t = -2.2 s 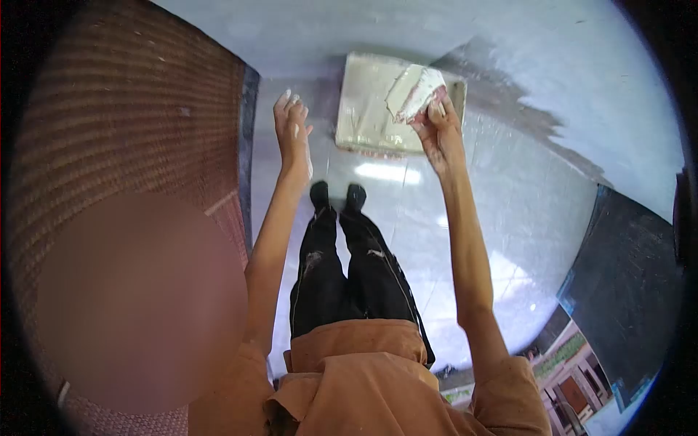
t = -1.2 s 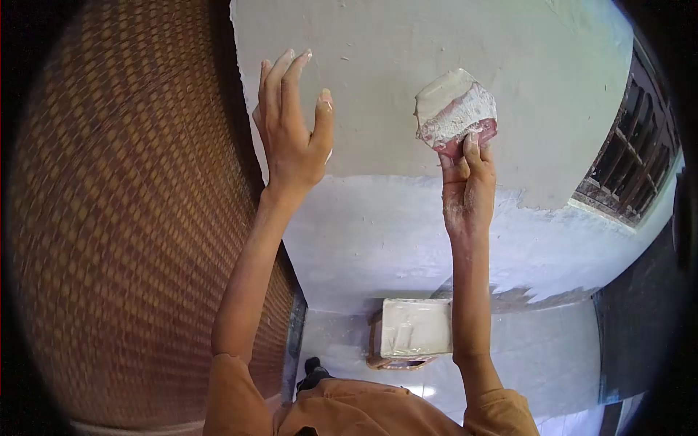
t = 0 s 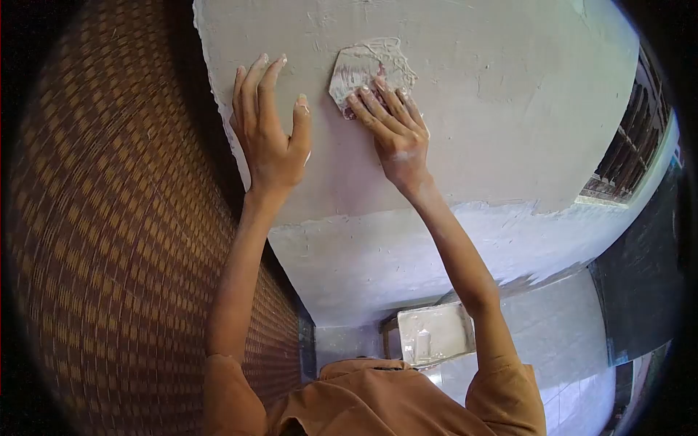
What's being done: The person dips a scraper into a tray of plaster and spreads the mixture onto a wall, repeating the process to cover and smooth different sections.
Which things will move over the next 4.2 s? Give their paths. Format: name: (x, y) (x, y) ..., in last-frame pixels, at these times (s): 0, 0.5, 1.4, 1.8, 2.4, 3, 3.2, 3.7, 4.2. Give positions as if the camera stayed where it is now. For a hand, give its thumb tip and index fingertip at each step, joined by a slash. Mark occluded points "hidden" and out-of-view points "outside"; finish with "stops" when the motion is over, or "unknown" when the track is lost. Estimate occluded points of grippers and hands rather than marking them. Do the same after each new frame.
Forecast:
red plaster-coated scraper: (365, 85) (409, 89) (373, 53) (400, 51) (388, 66) (435, 64) (462, 57) (343, 47) (404, 41)
left hand: (302, 101)/(285, 60) (308, 91)/(293, 50) (302, 82)/(287, 42) (293, 89)/(276, 50) (294, 92)/(277, 53) (292, 82)/(278, 43) (280, 83)/(265, 43) (280, 82)/(263, 45) (278, 94)/(261, 56)
right hand: (373, 119)/(352, 97) (440, 105)/(447, 79) (394, 51)/(411, 32) (425, 51)/(436, 33) (418, 66)/(430, 47) (460, 67)/(469, 56) (487, 63)/(496, 51) (377, 43)/(385, 21) (433, 38)/(437, 25)

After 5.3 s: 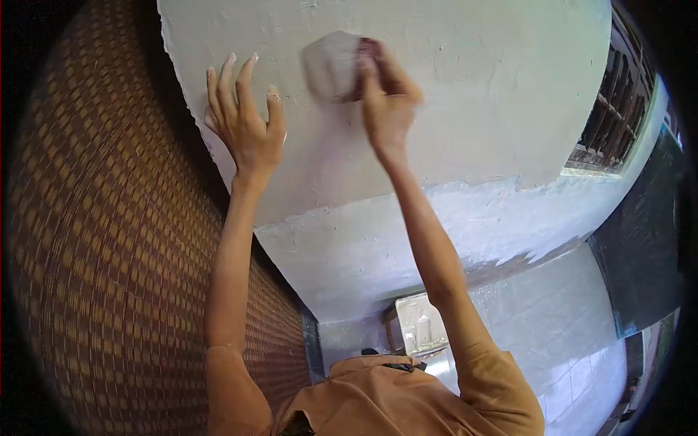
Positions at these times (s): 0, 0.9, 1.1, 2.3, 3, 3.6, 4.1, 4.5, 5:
red plaster-coated scraper: (342, 68) (301, 50) (462, 55) (337, 77) (426, 53) (448, 95) (447, 266) (438, 322) (420, 340)
left hand: (273, 92)/(257, 57) (256, 93)/(240, 61) (245, 106)/(223, 75) (265, 106)/(249, 73) (261, 106)/(245, 72) (288, 115)/(262, 82) (376, 293)/(360, 278) (393, 346)/(386, 346) (395, 351)/(393, 355)
right hand: (367, 64)/(376, 47) (335, 41)/(346, 24) (468, 57)/(475, 43) (368, 76)/(379, 56) (444, 59)/(454, 44) (469, 100)/(478, 88) (460, 262)/(465, 251) (441, 318)/(439, 313) (425, 336)/(422, 333)

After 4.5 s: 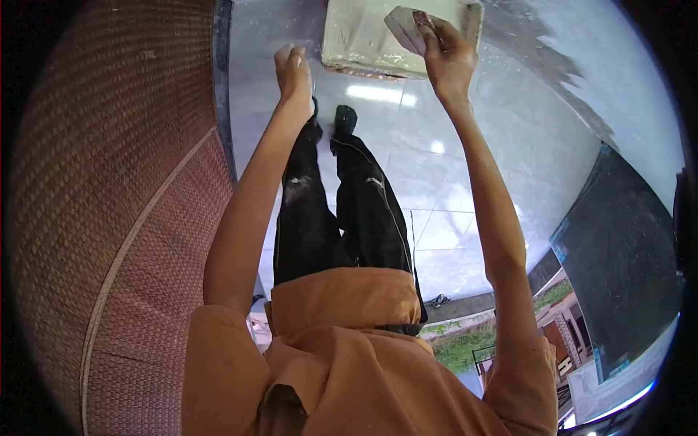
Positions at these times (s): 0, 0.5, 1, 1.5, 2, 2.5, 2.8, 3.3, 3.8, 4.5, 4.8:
red plaster-coated scraper: (412, 31) (366, 54) (361, 58) (372, 50) outside hidden hidden hidden hidden hidden hidden
left hand: (300, 46)/(291, 45) (313, 59)/(313, 66) (315, 58)/(311, 64) (318, 60)/(309, 67) outside unknown
right hand: (424, 27)/(424, 16) (377, 49)/(373, 42) (369, 54)/(365, 47) (372, 38)/(368, 33) (484, 4)/outside unknown

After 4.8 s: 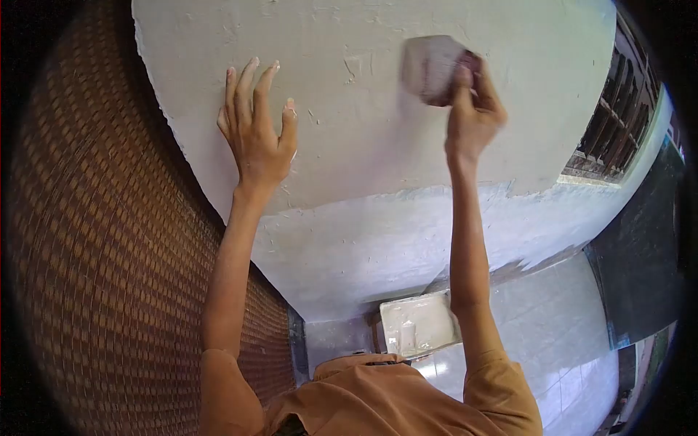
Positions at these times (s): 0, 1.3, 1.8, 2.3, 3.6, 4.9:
red plaster-coated scraper: (440, 72) (362, 72) (434, 82) (477, 96) (469, 81) (446, 82)
left hand: (288, 104)/(277, 66) (288, 99)/(273, 59) (287, 105)/(270, 67) (278, 107)/(262, 69) (263, 117)/(246, 80) (253, 118)/(231, 85)
right hand: (461, 70)/(472, 55) (404, 68)/(418, 49) (456, 84)/(468, 71) (499, 98)/(507, 86) (489, 89)/(497, 73) (471, 86)/(481, 74)

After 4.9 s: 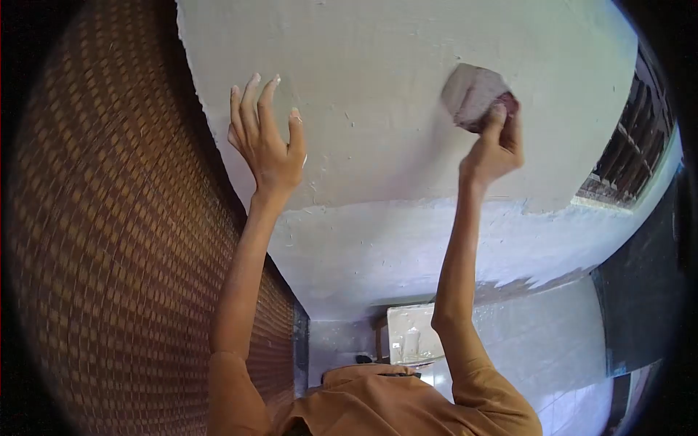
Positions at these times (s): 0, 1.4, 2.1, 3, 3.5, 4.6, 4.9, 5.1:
red plaster-coated scraper: (478, 99) (437, 69) (491, 76) (511, 102) (513, 132) (419, 350) (415, 354) (413, 356)
left hand: (295, 114)/(277, 80) (304, 105)/(288, 70) (315, 105)/(302, 69) (341, 99)/(326, 65) (335, 136)/(315, 98) (382, 369)/(377, 371) stops
right hand: (500, 105)/(509, 94) (466, 73)/(474, 63) (516, 86)/(524, 76) (531, 111)/(538, 102) (532, 143)/(538, 131) (422, 346)/(419, 342) (418, 350)/(415, 347) (418, 353)/(414, 350)

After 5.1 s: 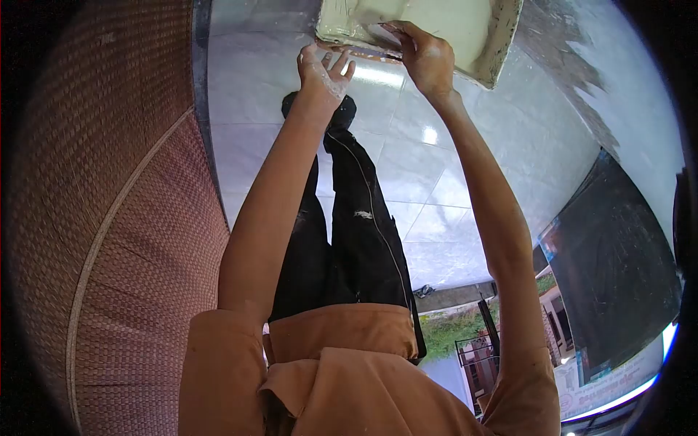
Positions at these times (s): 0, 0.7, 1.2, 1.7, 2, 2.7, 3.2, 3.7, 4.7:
red plaster-coated scraper: (386, 36) (400, 32) outside hidden hidden hidden hidden hidden hidden
left hand: (313, 43)/(309, 49) (316, 62)/(312, 70) unknown
right hand: (400, 33)/(393, 23) (406, 18)/(396, 11) (594, 33)/outside unknown

